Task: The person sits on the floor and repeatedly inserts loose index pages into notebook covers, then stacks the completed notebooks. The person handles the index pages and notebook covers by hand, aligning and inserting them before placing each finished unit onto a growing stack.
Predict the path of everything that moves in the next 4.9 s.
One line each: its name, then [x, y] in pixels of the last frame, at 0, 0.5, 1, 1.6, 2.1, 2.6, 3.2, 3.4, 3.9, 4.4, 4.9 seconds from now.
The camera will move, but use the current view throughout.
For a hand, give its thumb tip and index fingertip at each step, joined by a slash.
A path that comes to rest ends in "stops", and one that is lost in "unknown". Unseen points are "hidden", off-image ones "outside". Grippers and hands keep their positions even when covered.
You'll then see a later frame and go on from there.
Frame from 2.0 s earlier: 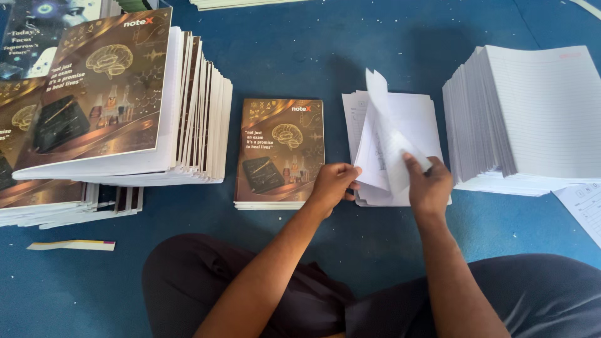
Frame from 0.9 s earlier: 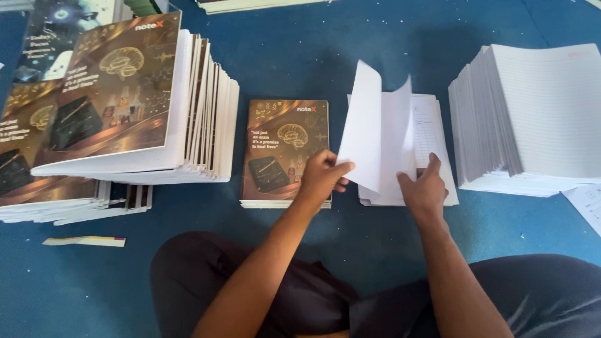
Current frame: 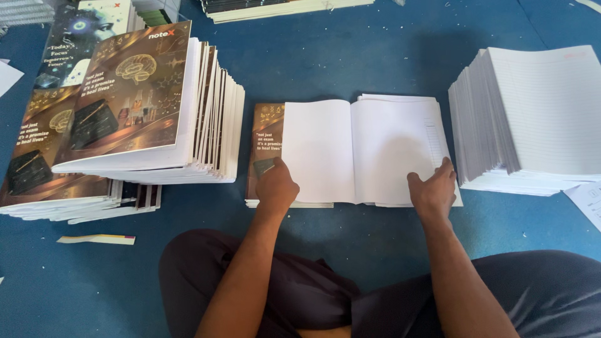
folded white index sheet: [357, 151] [360, 152] [362, 153] [370, 143] [374, 140] [374, 140] [388, 133] [388, 133] [388, 133] [388, 133] [336, 148]
bunch of ruled pages: [552, 110] [552, 110] [552, 110] [552, 106] [543, 107] [527, 89] [457, 81] [438, 56] [412, 102] [400, 107] [406, 116]
left hand: [291, 183]/[277, 165] [297, 170]/[271, 149] [317, 165]/[307, 152] [320, 164]/[314, 153] [321, 163]/[316, 152] [324, 161]/[319, 150] [442, 115]/[426, 97] [464, 100]/[432, 84] [404, 100]/[402, 90] [356, 96]/[360, 90] [302, 158]/[275, 145]
right hand: [413, 177]/[450, 160] [418, 159]/[425, 151] [524, 113]/[524, 113] [575, 131]/outside [560, 139]/outside [562, 110]/[576, 107] [469, 119]/[485, 114] [440, 130]/[449, 118] [429, 113]/[441, 116] [428, 124]/[417, 127] [425, 133]/[428, 123]

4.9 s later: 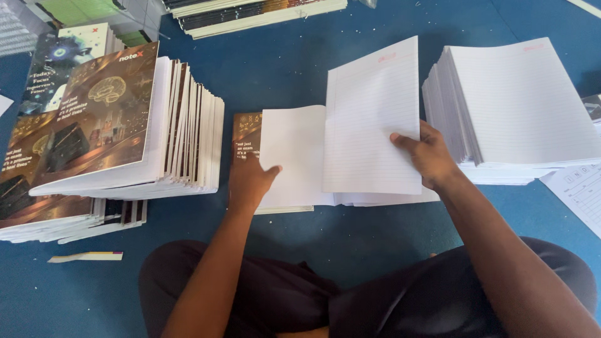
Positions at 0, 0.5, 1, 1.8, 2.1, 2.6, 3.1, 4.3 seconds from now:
folded white index sheet: [305, 158] [306, 158] [309, 152] [347, 139] [346, 136] [344, 144] [344, 147] [326, 146]
bunch of ruled pages: [373, 122] [371, 135] [372, 136] [391, 116] [397, 115] [393, 97] [360, 70] hidden
left hand: [282, 168]/[256, 156] [280, 187]/[254, 167] [286, 162]/[288, 160] [333, 178]/[305, 152] [329, 166]/[319, 152] [307, 157]/[306, 145] [306, 155]/[307, 142] [297, 149]/[303, 137]
right hand: [394, 137]/[399, 126] [390, 143]/[396, 134] [391, 145]/[396, 135] [389, 148]/[394, 138] [390, 145]/[392, 136] [383, 144]/[382, 136] [378, 151]/[376, 138] [367, 161]/[362, 143]

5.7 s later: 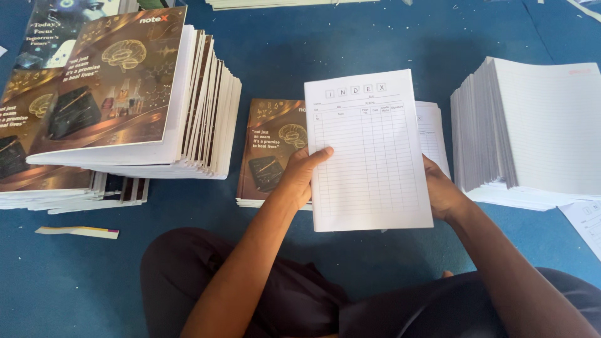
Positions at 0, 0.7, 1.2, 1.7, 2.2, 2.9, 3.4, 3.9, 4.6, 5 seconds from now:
folded white index sheet: [368, 150] [371, 155] [370, 152] [396, 135] [404, 141] [409, 140] [414, 135] [410, 135] [361, 146] [362, 146]
brown noteX notebook cover: [277, 148] [277, 148] [277, 148] [281, 149] [287, 152] [285, 141] [287, 141] [282, 140] [303, 139] [305, 132]
left hand: [331, 150]/[335, 145] [335, 144]/[345, 140] [333, 148]/[338, 146] [309, 172]/[308, 163] [302, 204]/[304, 190] [301, 181]/[296, 179] [311, 180]/[297, 179] [301, 167]/[289, 172] [324, 170]/[314, 168] [264, 141]/[238, 136]
right hand: [396, 159]/[394, 152] [441, 138]/[402, 147] [391, 167]/[392, 153] [414, 152]/[413, 135] [422, 155]/[423, 143] [423, 155]/[427, 140] [425, 153]/[433, 138] [423, 152]/[429, 138] [359, 168]/[356, 159] [353, 169]/[354, 156]

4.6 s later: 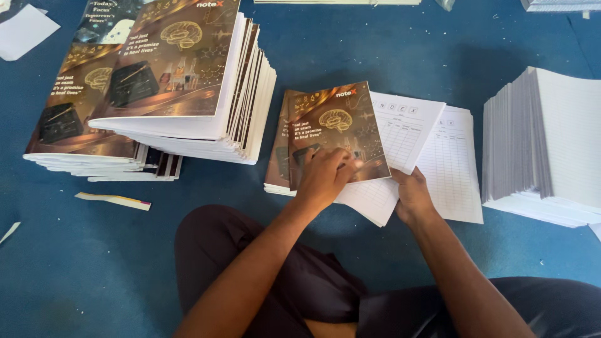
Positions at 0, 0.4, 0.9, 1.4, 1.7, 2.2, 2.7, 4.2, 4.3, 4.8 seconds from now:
folded white index sheet: [394, 146] [396, 145] [418, 122] [426, 121] hidden hidden hidden hidden hidden hidden
brown noteX notebook cover: [336, 134] [336, 129] [350, 131] [362, 145] [367, 147] [369, 146] [375, 146] [349, 138] [351, 132] [307, 43]
left hand: [359, 164]/[349, 161] [300, 132]/[275, 126] [311, 131]/[304, 113] [318, 135]/[314, 113] [321, 137]/[318, 114] [323, 136]/[320, 114] [329, 139]/[326, 116] [311, 131]/[314, 124] [300, 120]/[312, 123] [284, 122]/[304, 129]
right hand: [391, 167]/[388, 159] [386, 167]/[387, 155] [392, 168]/[389, 152] [391, 171]/[388, 156] [392, 167]/[388, 159] [393, 168]/[391, 160] [388, 180]/[393, 162] [390, 168]/[385, 152] [394, 163]/[389, 145] [364, 89]/[359, 69]

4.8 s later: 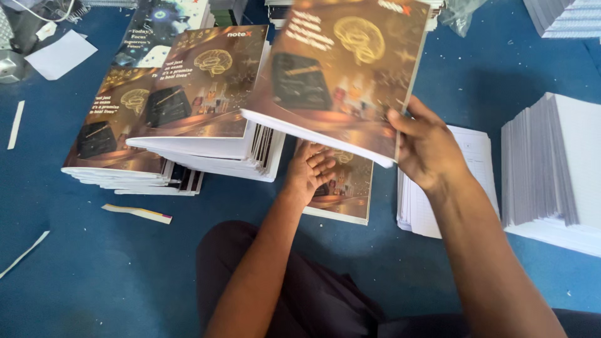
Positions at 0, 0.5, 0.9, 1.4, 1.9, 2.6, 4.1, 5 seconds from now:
brown noteX notebook cover: [338, 70] [210, 30] [187, 62] [195, 74] [197, 78] [196, 84] [210, 98] [209, 98]
left hand: [305, 140]/[324, 148] [303, 140]/[320, 145] [300, 134]/[314, 133] [306, 133]/[314, 131] [314, 140]/[319, 138] [322, 170]/[318, 159] [207, 95]/[193, 72] [209, 91]/[191, 70]
right hand: [391, 115]/[386, 95] [266, 66]/[264, 48] [238, 92]/[238, 78] [237, 100]/[242, 91] [237, 108]/[245, 84] [238, 114]/[247, 90] [237, 102]/[245, 70] [234, 102]/[246, 68]

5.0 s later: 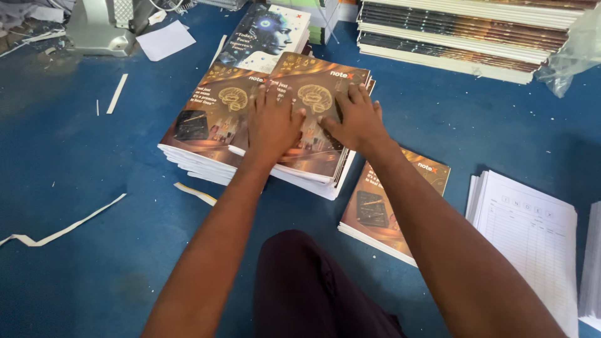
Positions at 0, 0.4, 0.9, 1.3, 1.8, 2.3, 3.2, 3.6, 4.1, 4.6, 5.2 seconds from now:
brown noteX notebook cover: [300, 115] [304, 105] [303, 106] [307, 104] [308, 102] [304, 95] stops
folded white index sheet: [526, 249] [526, 249] [526, 249] [526, 249] [526, 249] [526, 249] [526, 249] [526, 249] [526, 249] [536, 244] [537, 244]
left hand: [301, 108]/[290, 86] [270, 122]/[272, 144] [247, 127]/[262, 124] [249, 106]/[270, 98] [252, 109]/[272, 111] [264, 157]/[277, 166] [410, 183]/[411, 196] [462, 237]/[470, 238] [480, 303]/[502, 279] [477, 310]/[504, 279] [471, 311]/[497, 280]
right hand: [321, 122]/[338, 92] [306, 146]/[309, 111] [301, 177]/[298, 136] [300, 175]/[298, 132] [299, 188]/[298, 130] [308, 150]/[318, 116] [468, 228]/[487, 206] [520, 289]/[562, 283] [522, 294]/[589, 307] [525, 290]/[590, 304] [532, 281]/[585, 272]

